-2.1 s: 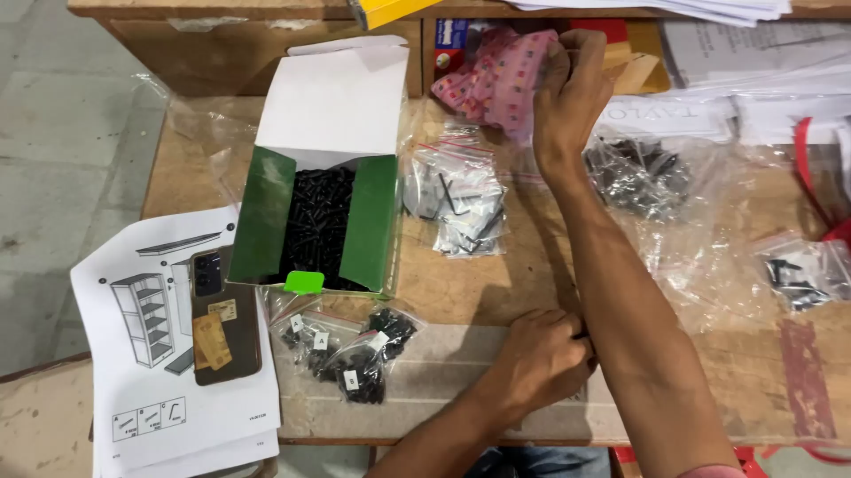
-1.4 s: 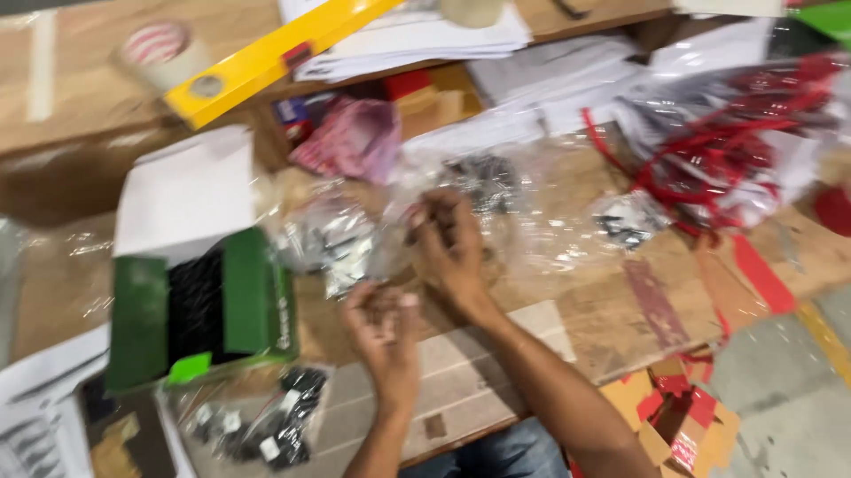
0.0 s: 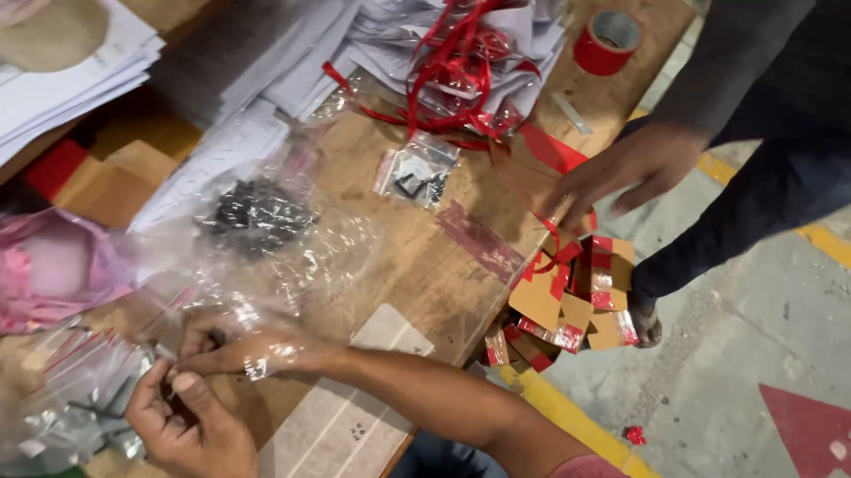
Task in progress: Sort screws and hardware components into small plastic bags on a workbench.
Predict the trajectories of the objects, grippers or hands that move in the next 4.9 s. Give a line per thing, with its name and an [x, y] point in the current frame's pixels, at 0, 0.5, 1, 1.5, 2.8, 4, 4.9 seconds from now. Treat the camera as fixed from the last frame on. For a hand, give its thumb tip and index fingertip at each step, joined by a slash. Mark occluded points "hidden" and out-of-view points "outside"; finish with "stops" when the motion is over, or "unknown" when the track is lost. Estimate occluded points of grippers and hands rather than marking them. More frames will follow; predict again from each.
small clear zip bag: [170, 358] [170, 365] [170, 357] [173, 341] [170, 340] [177, 349] [176, 335]
left hand: [184, 373]/[167, 369] [172, 383]/[171, 374] [160, 374]/[166, 360] [179, 361]/[160, 357] [172, 356]/[162, 352] [171, 363]/[170, 370] [184, 354]/[173, 350]
right hand: [183, 375]/[194, 368] [190, 393]/[203, 368] [191, 381]/[192, 367] [199, 374]/[195, 352] [187, 359]/[190, 340] [193, 371]/[193, 356] [198, 363]/[195, 346]

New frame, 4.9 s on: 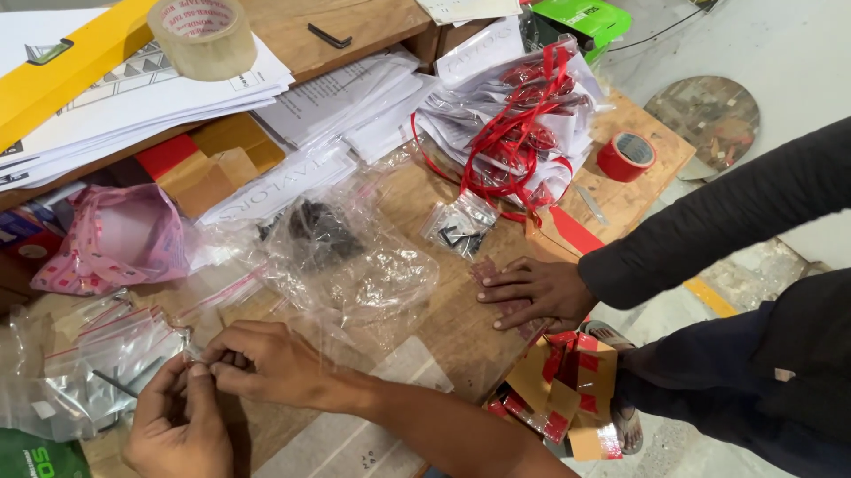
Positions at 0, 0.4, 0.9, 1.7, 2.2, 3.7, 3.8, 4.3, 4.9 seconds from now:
small clear zip bag: [199, 345] [200, 343] [201, 355] [202, 345] [202, 347] [222, 355] [216, 359] [220, 368] [214, 389]
left hand: [198, 367]/[188, 361] [202, 366]/[185, 360] [197, 368]/[178, 377] [205, 360]/[194, 361] [201, 361]/[197, 365] [220, 371]/[209, 378] [211, 377]/[196, 379] [235, 400]/[173, 352] [225, 389]/[183, 365]
right hand: [215, 376]/[215, 359] [215, 370]/[217, 350] [215, 374]/[216, 359] [220, 365]/[215, 351] [220, 365]/[215, 350] [237, 340]/[232, 325] [240, 339]/[233, 325] [230, 348]/[224, 341] [234, 384]/[205, 378]

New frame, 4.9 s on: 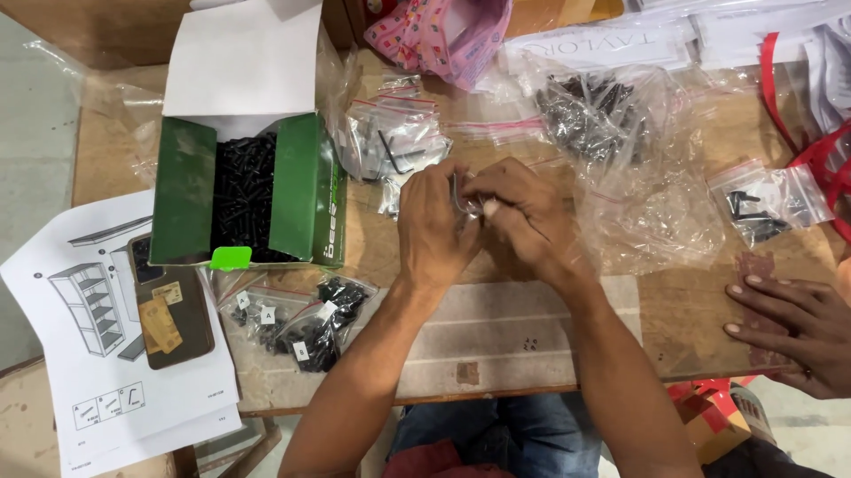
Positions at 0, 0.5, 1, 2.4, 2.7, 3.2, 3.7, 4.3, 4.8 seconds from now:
small clear zip bag: [469, 203] [467, 203] [471, 204] [484, 192] [497, 199] hidden hidden hidden hidden
few long black screws: hidden hidden hidden hidden hidden [256, 172] [251, 128] [252, 122] [252, 121]
left hand: [469, 208]/[460, 167] [480, 223]/[467, 165] [485, 221]/[471, 171] [490, 191]/[484, 174] [493, 192]/[484, 172] [527, 206]/[510, 183] [518, 195]/[516, 190] [517, 203]/[512, 197] [521, 205]/[513, 199]
right hand: [489, 210]/[473, 189] [479, 225]/[469, 202] [468, 239]/[468, 216] [283, 212]/[234, 177] [282, 219]/[221, 187] [255, 183]/[235, 171] [244, 133]/[237, 129] [237, 119]/[231, 125] [241, 107]/[240, 128]

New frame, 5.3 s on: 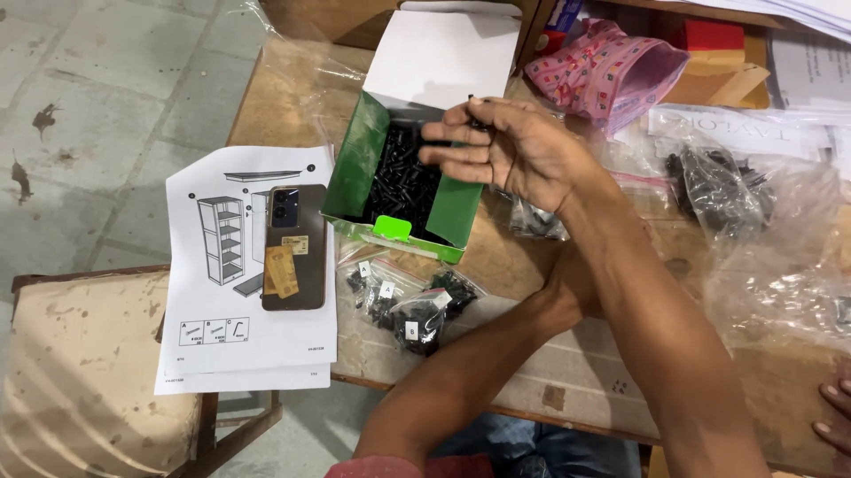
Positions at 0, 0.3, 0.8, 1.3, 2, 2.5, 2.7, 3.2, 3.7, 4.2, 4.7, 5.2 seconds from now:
small clear zip bag: hidden hidden [628, 260] [642, 270] [648, 276] [643, 278] [646, 279] [641, 267] stops
few long black screws: [475, 116] [512, 136] [690, 238] [688, 255] [717, 256] [673, 262] hidden hidden hidden hidden hidden hidden
large clear bag of black screws: [745, 219] [745, 219] [745, 219] [745, 219] [745, 219] [745, 219] [745, 219] [745, 219] [745, 219] [759, 210] [748, 178] [736, 169]
left hand: [651, 266]/[635, 250] [651, 274]/[642, 247] [655, 272]/[645, 237] [665, 276]/[657, 243] [678, 287]/[668, 245] [667, 278]/[653, 252] [667, 280]/[657, 251] [671, 282]/[654, 249] [666, 280]/[650, 249] stops
right hand: [478, 100]/[453, 120] [521, 132]/[495, 131] [726, 241]/[685, 202] [702, 256]/[684, 242] [746, 255]/[719, 229] [695, 251]/[662, 221] [711, 252]/[673, 220] outside/[753, 474] [810, 360]/[801, 326] [759, 333]/[783, 258] [762, 167]/[757, 169] [728, 174]/[711, 177]

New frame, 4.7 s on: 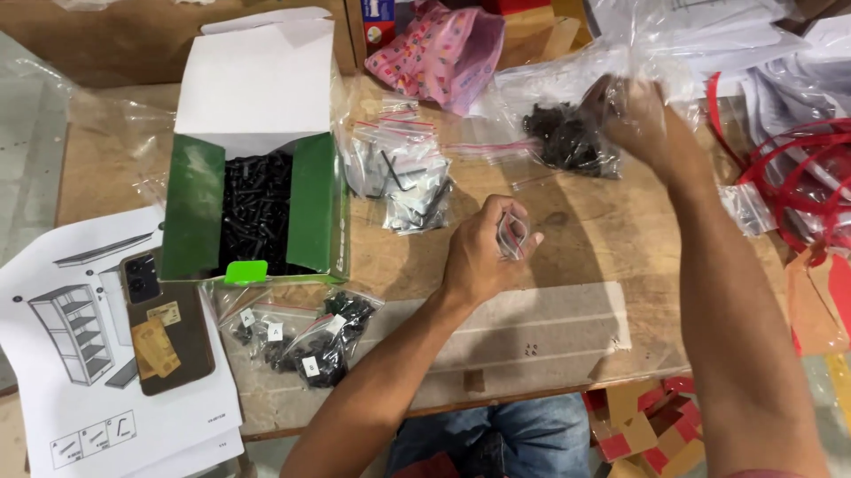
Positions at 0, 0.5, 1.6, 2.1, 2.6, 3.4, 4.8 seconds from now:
few short black screws: hidden hidden [606, 105] [628, 278] [578, 256] [531, 221] hidden
left hand: [541, 238]/[518, 214] [535, 237]/[515, 212] [540, 241]/[518, 216] [541, 241]/[520, 214] [537, 241]/[518, 215] [541, 244]/[521, 210] [512, 235]/[517, 166]
right hand: [595, 107]/[594, 108] [581, 117]/[572, 122] [617, 79]/[609, 82] [662, 272]/[621, 264] [598, 257]/[567, 240] [539, 222]/[524, 219] [550, 228]/[539, 215]

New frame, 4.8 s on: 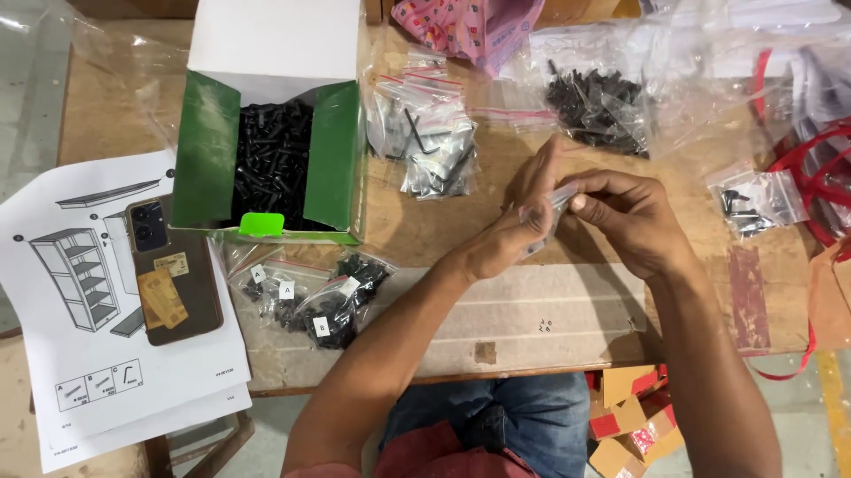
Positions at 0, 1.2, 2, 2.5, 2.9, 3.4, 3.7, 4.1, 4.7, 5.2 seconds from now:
small clear zip bag: [549, 212] [565, 202] [574, 207] [572, 203] [569, 209] [735, 198] [766, 192] [766, 192] hidden hidden
left hand: [543, 207]/[551, 136] [563, 200]/[560, 190] [563, 202]/[565, 200] [564, 191]/[563, 193] [563, 190]/[551, 199] [572, 204]/[562, 187] [567, 203]/[560, 188] [572, 213]/[569, 201] [561, 222]/[560, 216] [559, 225]/[555, 223]
right hand: [578, 205]/[568, 191] [586, 202]/[586, 189] [580, 208]/[578, 197] [575, 203]/[571, 197] [582, 199]/[574, 197] [757, 178]/[745, 178] [833, 212]/[839, 201] [631, 270]/[620, 240] [496, 21]/[491, 6] [485, 18]/[485, 3]

